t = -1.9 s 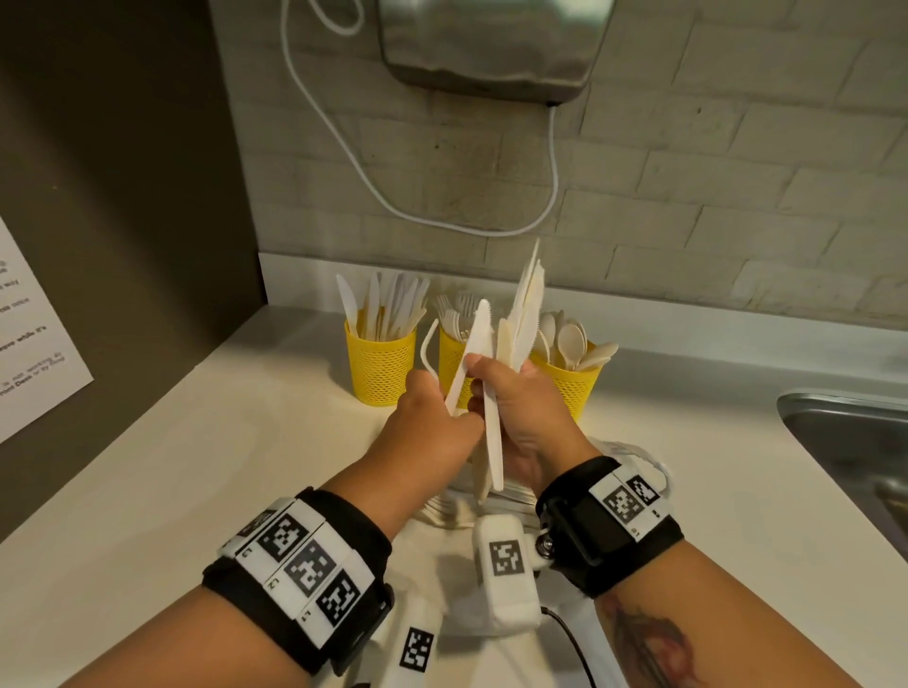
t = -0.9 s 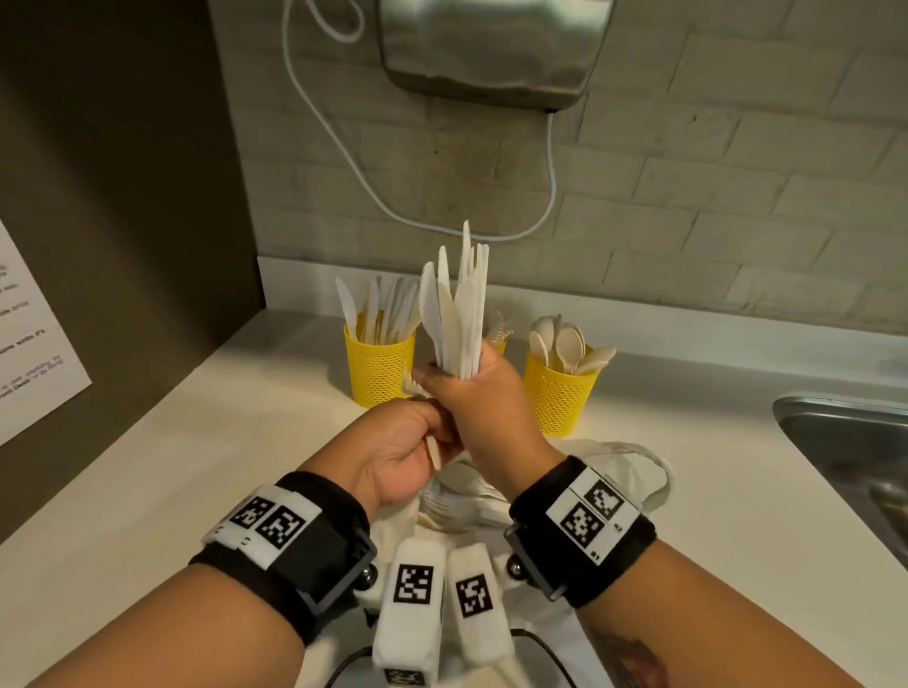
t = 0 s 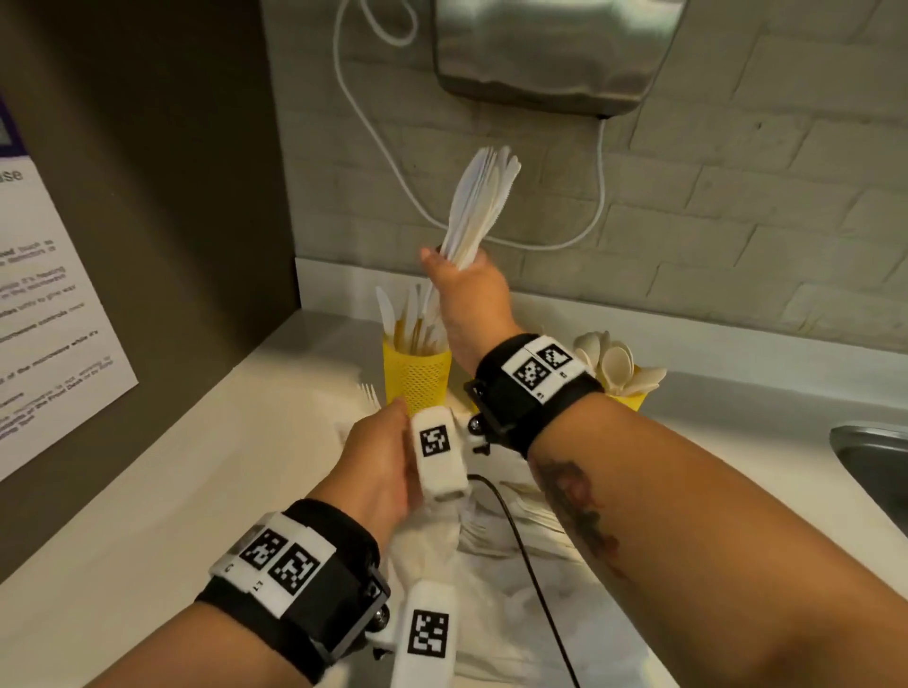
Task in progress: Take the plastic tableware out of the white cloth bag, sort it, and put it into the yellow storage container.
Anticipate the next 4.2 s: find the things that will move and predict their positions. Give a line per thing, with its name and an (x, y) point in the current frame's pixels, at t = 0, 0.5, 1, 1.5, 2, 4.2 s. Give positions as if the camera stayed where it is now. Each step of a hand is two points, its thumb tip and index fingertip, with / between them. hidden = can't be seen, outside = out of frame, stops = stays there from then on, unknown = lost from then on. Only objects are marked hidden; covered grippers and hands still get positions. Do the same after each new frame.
white cloth bag: (504, 582) (504, 582) (504, 582) (504, 582) (504, 582) (508, 625)
bunch of white plastic knives: (468, 234) (412, 307) (365, 293) (403, 338) (422, 326) (422, 326)
white plastic fork: (372, 404) (317, 455) (304, 393) (311, 410) (336, 384) hidden
left hand: (412, 401)/(429, 417) (312, 406)/(323, 420) (324, 382)/(334, 395) (332, 394)/(345, 407) (358, 381)/(370, 389) (507, 544)/(503, 513)
right hand: (423, 250)/(432, 256) (382, 321)/(417, 293) (375, 311)/(349, 247) (387, 281)/(364, 275) (385, 280)/(398, 278) (523, 585)/(541, 510)

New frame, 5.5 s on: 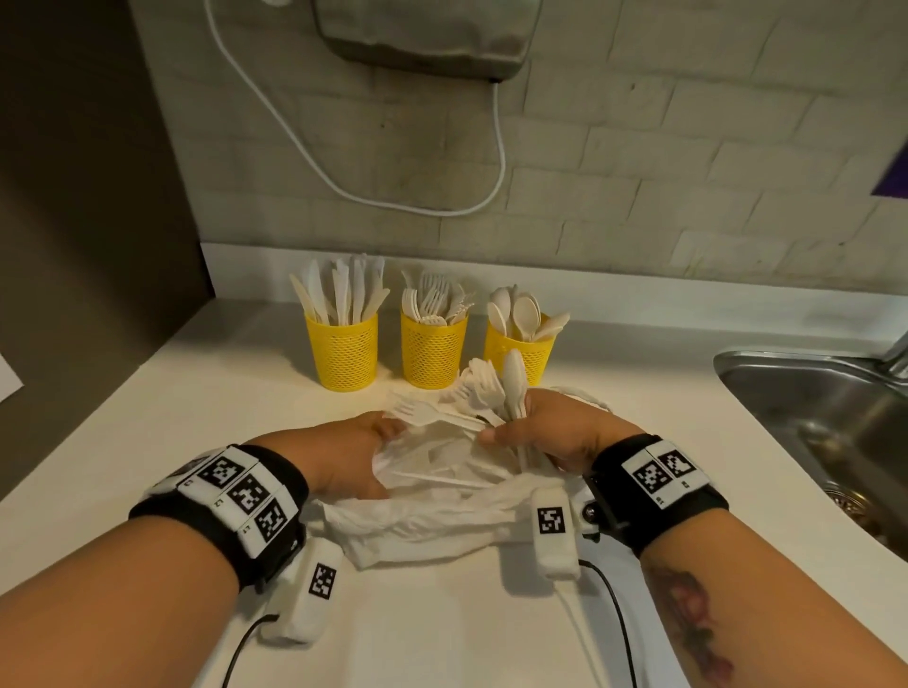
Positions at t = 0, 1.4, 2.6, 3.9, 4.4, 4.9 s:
white cloth bag: (447, 489) (438, 472) stops
bunch of white plastic forks: (475, 397) (450, 336) (430, 323) (399, 311) (382, 312) (386, 314)
few white plastic spoons: (514, 390) (484, 327) (468, 316) (449, 307) (568, 241) (514, 282)
left hand: (404, 501)/(407, 423) (418, 283)/(451, 294) (460, 399)/(473, 367) (433, 341)/(443, 338) (405, 345)/(401, 350) (410, 351)/(410, 351)
right hand: (478, 444)/(472, 435) (417, 369)/(417, 333) (401, 351)/(392, 360) (437, 313)/(421, 322) (545, 262)/(546, 248) (520, 290)/(549, 215)

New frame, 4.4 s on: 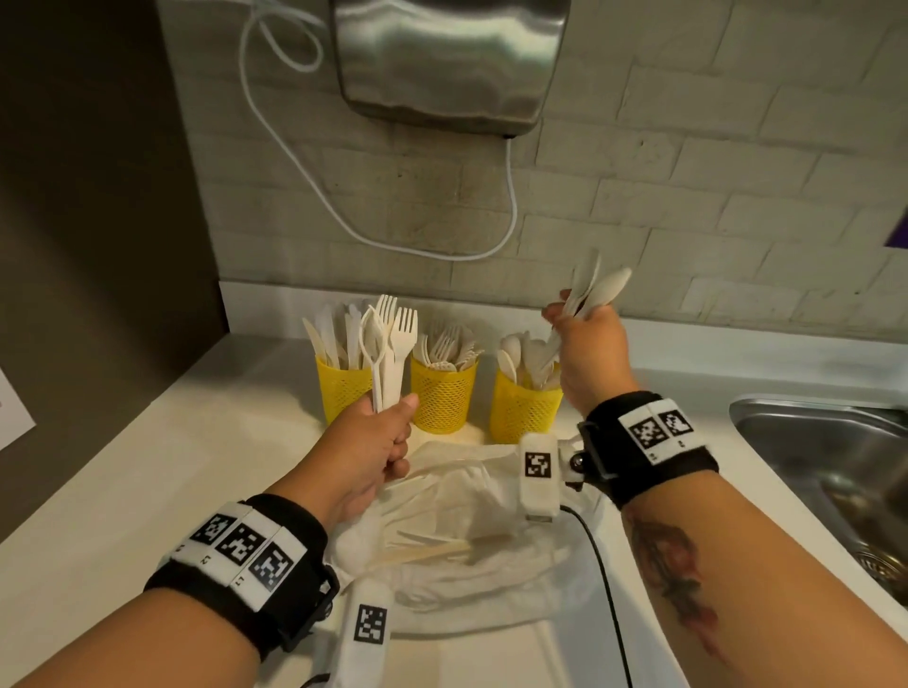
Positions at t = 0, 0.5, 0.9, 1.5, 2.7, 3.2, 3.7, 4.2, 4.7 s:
bunch of white plastic forks: (393, 362) (397, 363) (403, 368) (417, 352) (466, 369) (475, 276) (470, 289) (435, 349) (435, 349)
few white plastic spoons: (582, 305) (526, 360) stops
pair of white plastic spoons: (373, 355) (379, 355) (386, 360) (403, 350) (395, 364) (354, 357) (360, 359) (359, 364) (377, 355)
left hand: (415, 394)/(411, 399) (420, 400)/(420, 399) (423, 401)/(422, 401) (424, 394)/(422, 380) (443, 409)/(427, 417) (402, 395)/(384, 399) (410, 396)/(389, 404) (407, 402)/(386, 407) (400, 398)/(402, 407)
right hand: (557, 312)/(557, 298) (532, 338)/(561, 267) (510, 355)/(509, 347) (414, 371)/(421, 397) (448, 377)/(443, 366) (459, 276)/(469, 282) (455, 300)/(464, 307) (427, 317)/(424, 237) (409, 310)/(439, 266)

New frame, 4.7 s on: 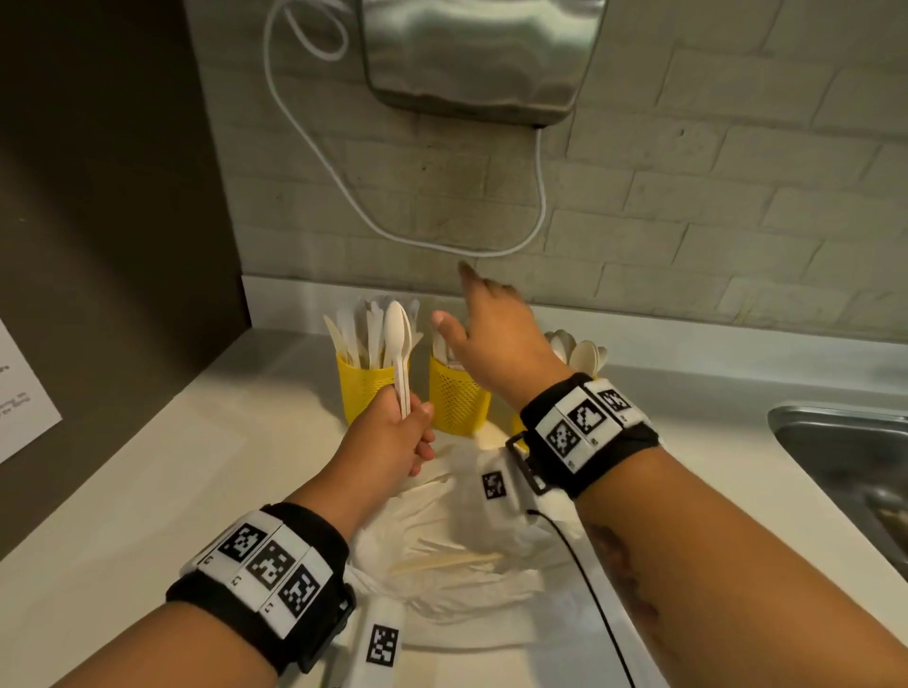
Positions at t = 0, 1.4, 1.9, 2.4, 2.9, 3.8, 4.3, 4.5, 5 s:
white cloth bag: (465, 553) (462, 594) (447, 559) (457, 540) (456, 549) (479, 569) (481, 565) (474, 574) (471, 564)
three plastic knives: hidden hidden hidden (494, 493) (497, 468) (564, 413) (494, 452) (467, 513) (449, 524)
left hand: (422, 399)/(424, 409) (405, 650)/(429, 525) (350, 613)/(362, 536) (342, 505)/(356, 468) (321, 387)/(328, 395) (469, 415)/(456, 429) (464, 493)/(458, 495) (428, 576)/(434, 567) (432, 652)/(440, 551)
right hand: (432, 309)/(464, 263) (458, 565)/(447, 510) (498, 534)/(497, 538) (526, 546)/(526, 537) (507, 504)/(509, 500) (527, 388)/(532, 410) (478, 498)/(494, 503) (483, 564)/(478, 543) (469, 608)/(472, 560)

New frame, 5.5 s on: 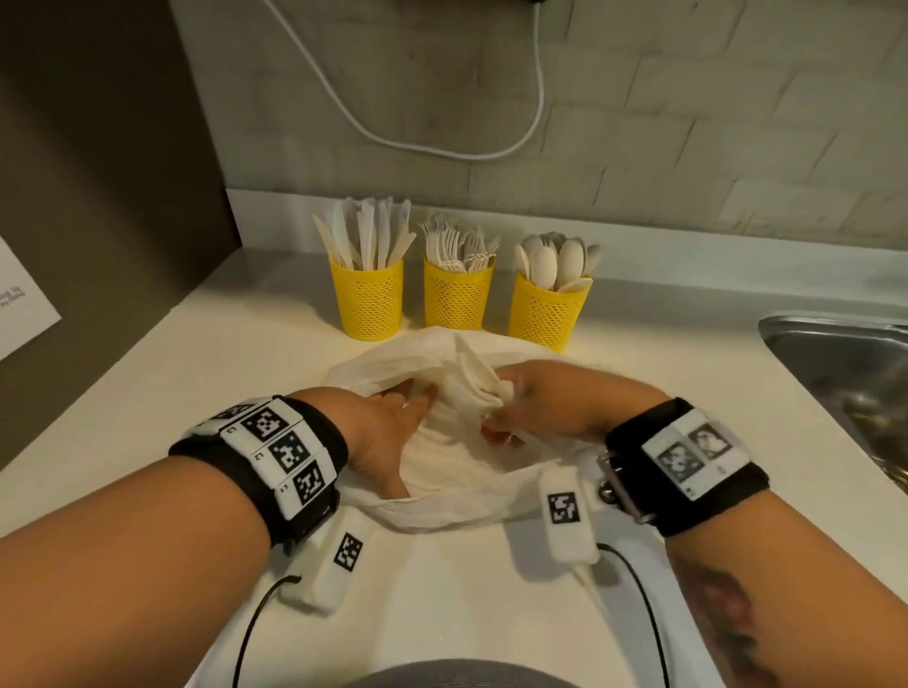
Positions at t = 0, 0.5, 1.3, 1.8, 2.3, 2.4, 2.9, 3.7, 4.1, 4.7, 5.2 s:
white cloth bag: (454, 440) (464, 397) stops
cream plastic spoon: hidden hidden (505, 229) (508, 250) (529, 229) (560, 213) (585, 240) (577, 256) stops
three plastic knives: (482, 376) (561, 234) (475, 215) (435, 216) (435, 226) (424, 224) (435, 216) (427, 218) (408, 220) (424, 221) (434, 233)
two white plastic forks: hidden (583, 193) (491, 224) (455, 233) (456, 245) (446, 243) (451, 229) (441, 232) (422, 226) (435, 236) (451, 251)
left hand: (403, 506)/(430, 386) (507, 267)/(524, 306) (507, 291)/(512, 280) (467, 279)/(486, 269) (457, 288)/(465, 307) (442, 284)/(453, 305) (446, 283)/(464, 277) (443, 280)/(464, 267) (436, 282)/(454, 269) (441, 288)/(454, 274) (448, 299)/(453, 313)
right hand: (487, 426)/(490, 428) (550, 186)/(545, 168) (461, 244)/(440, 271) (490, 238)/(475, 247) (528, 212)/(495, 225) (567, 189)/(532, 208) (590, 243)/(610, 176) (447, 256)/(442, 262) (438, 250)/(457, 257) (479, 223)/(448, 221) (551, 182)/(530, 186)

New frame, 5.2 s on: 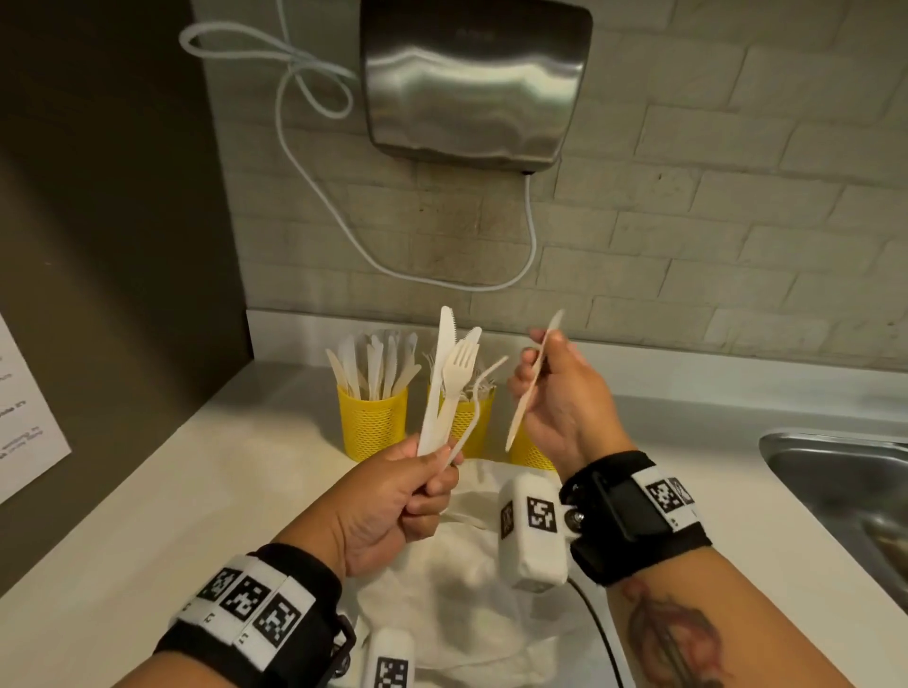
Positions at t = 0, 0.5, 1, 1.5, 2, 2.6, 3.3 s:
three plastic knives: (440, 377) (434, 367) (535, 357) (509, 340) (433, 313) (429, 333) (408, 307)
two white plastic forks: (455, 397) (448, 388) (454, 395) (462, 398) (374, 385) (384, 384) (298, 401)
left hand: (453, 445)/(458, 457) (464, 430)/(463, 454) (446, 433)/(444, 464) (449, 436)/(435, 474) (377, 409)/(409, 433) (384, 399)/(401, 413) (325, 419)/(335, 435)
right hand: (547, 331)/(528, 334) (448, 388)/(449, 392) (545, 315)/(525, 322) (479, 327)/(465, 331) (416, 298)/(405, 308) (417, 319)/(402, 325) (392, 302)/(388, 297)

